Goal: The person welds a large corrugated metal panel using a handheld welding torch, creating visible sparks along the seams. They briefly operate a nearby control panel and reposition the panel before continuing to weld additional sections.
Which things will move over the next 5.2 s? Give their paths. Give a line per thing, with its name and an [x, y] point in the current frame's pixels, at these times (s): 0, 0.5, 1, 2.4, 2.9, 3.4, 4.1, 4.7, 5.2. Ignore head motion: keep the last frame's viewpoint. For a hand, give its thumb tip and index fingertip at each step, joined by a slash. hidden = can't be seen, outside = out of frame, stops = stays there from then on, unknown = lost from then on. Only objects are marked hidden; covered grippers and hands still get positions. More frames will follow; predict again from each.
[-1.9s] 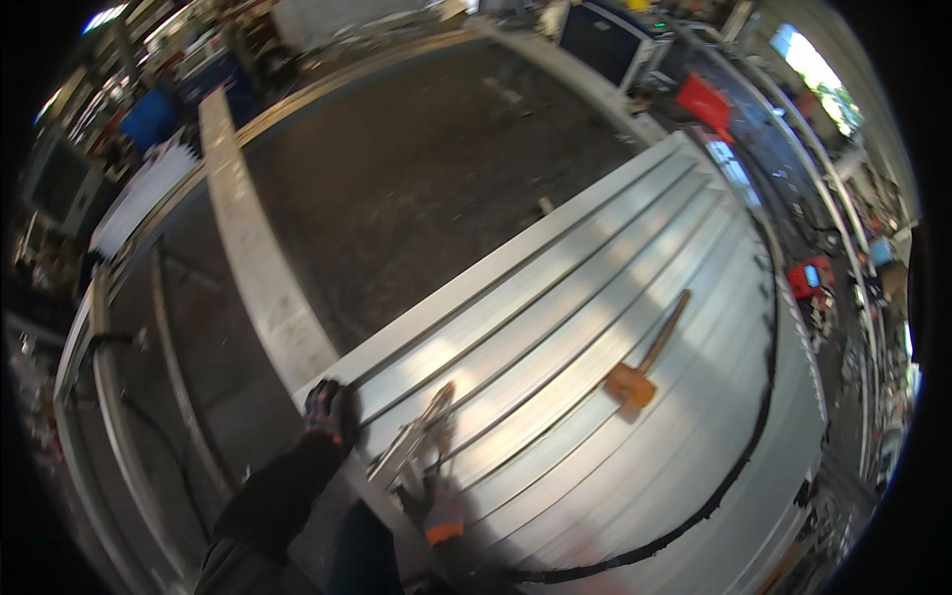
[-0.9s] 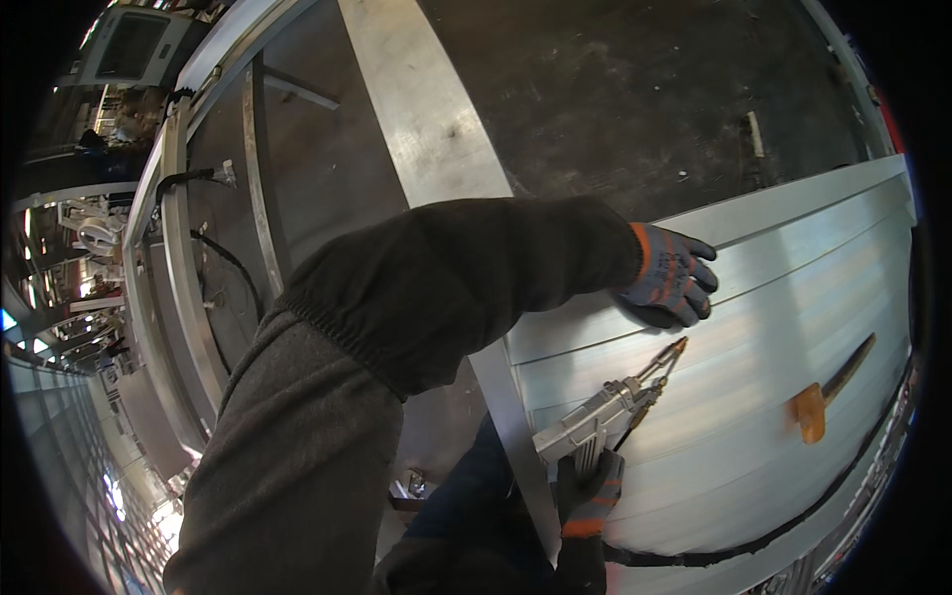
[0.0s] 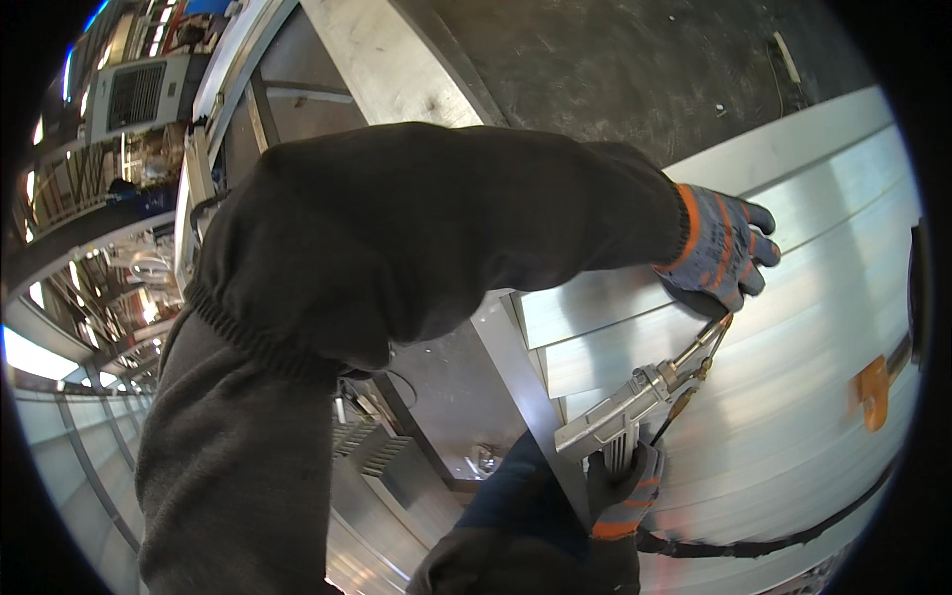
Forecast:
silver handheld welding torch: [637, 399] [631, 401] [633, 396] [632, 395] [629, 388] [631, 393] [635, 392] [628, 374] [608, 352]
left hand: [716, 311]/[715, 291] [636, 312]/[656, 305] [650, 313]/[670, 303] [594, 324]/[614, 312] [601, 334]/[610, 317] [593, 326]/[615, 316] [603, 331]/[622, 318] [584, 319]/[602, 316] [569, 259]/[584, 266]
right hand: [595, 456]/[632, 444] [594, 451]/[629, 442] [596, 449]/[630, 440] [599, 441]/[628, 437] [594, 443]/[624, 439] [594, 445]/[625, 437] [597, 444]/[633, 435] [581, 434]/[618, 420] [596, 422]/[612, 403]

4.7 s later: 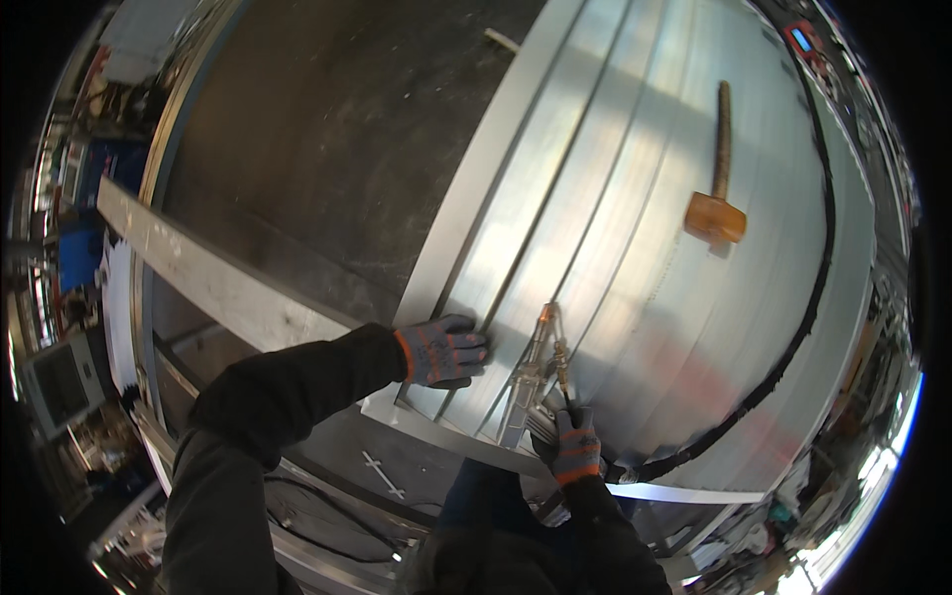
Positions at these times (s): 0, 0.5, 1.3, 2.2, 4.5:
silver handheld welding torch: [531, 382] [506, 381] [531, 399] stops
left hand: [466, 378]/[477, 367] [435, 348]/[447, 344] [449, 357]/[464, 347] [450, 342]/[478, 351] [451, 368]/[469, 364]
right hand: [539, 440]/[556, 413] [543, 426]/[544, 406] [475, 446]/[507, 431] [440, 376]/[466, 377] [548, 429]/[552, 408]

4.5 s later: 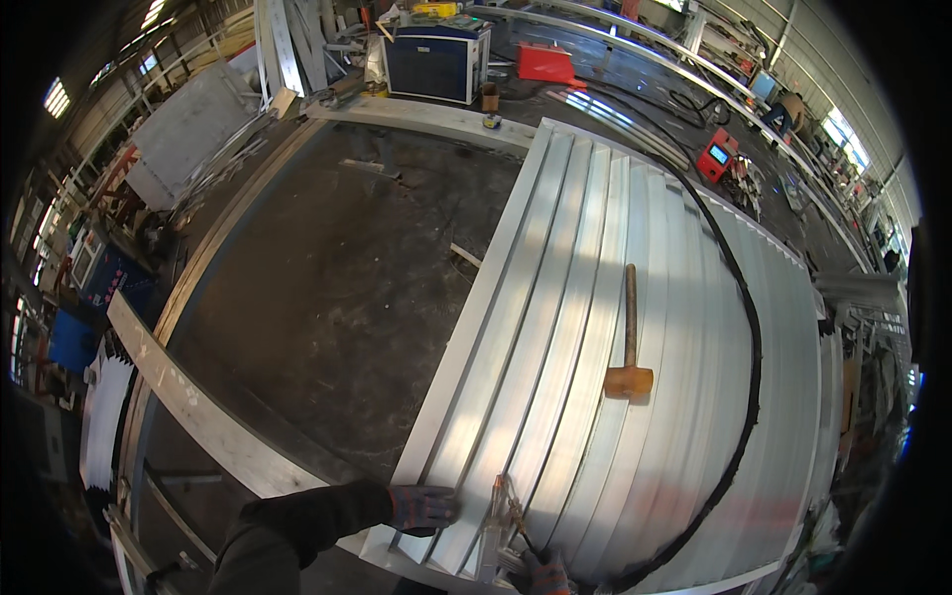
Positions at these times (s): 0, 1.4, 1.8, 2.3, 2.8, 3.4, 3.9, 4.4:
orange mallet with wooden handle: [629, 361] [644, 296] [649, 182] [607, 176] [621, 231] [635, 290] stops
left hand: [432, 526]/[447, 522] [456, 436]/[476, 430] [487, 381]/[504, 374] [492, 382]/[509, 371] [494, 373]/[514, 364] [465, 445]/[489, 437] [449, 508]/[459, 501] [466, 512]/[473, 500]
right hand: [520, 564]/[523, 551] [660, 332]/[668, 331] [627, 204]/[625, 213] [584, 193]/[581, 201] [608, 257]/[611, 263] [557, 521]/[567, 501] [524, 588]/[543, 560] [531, 581]/[546, 554]

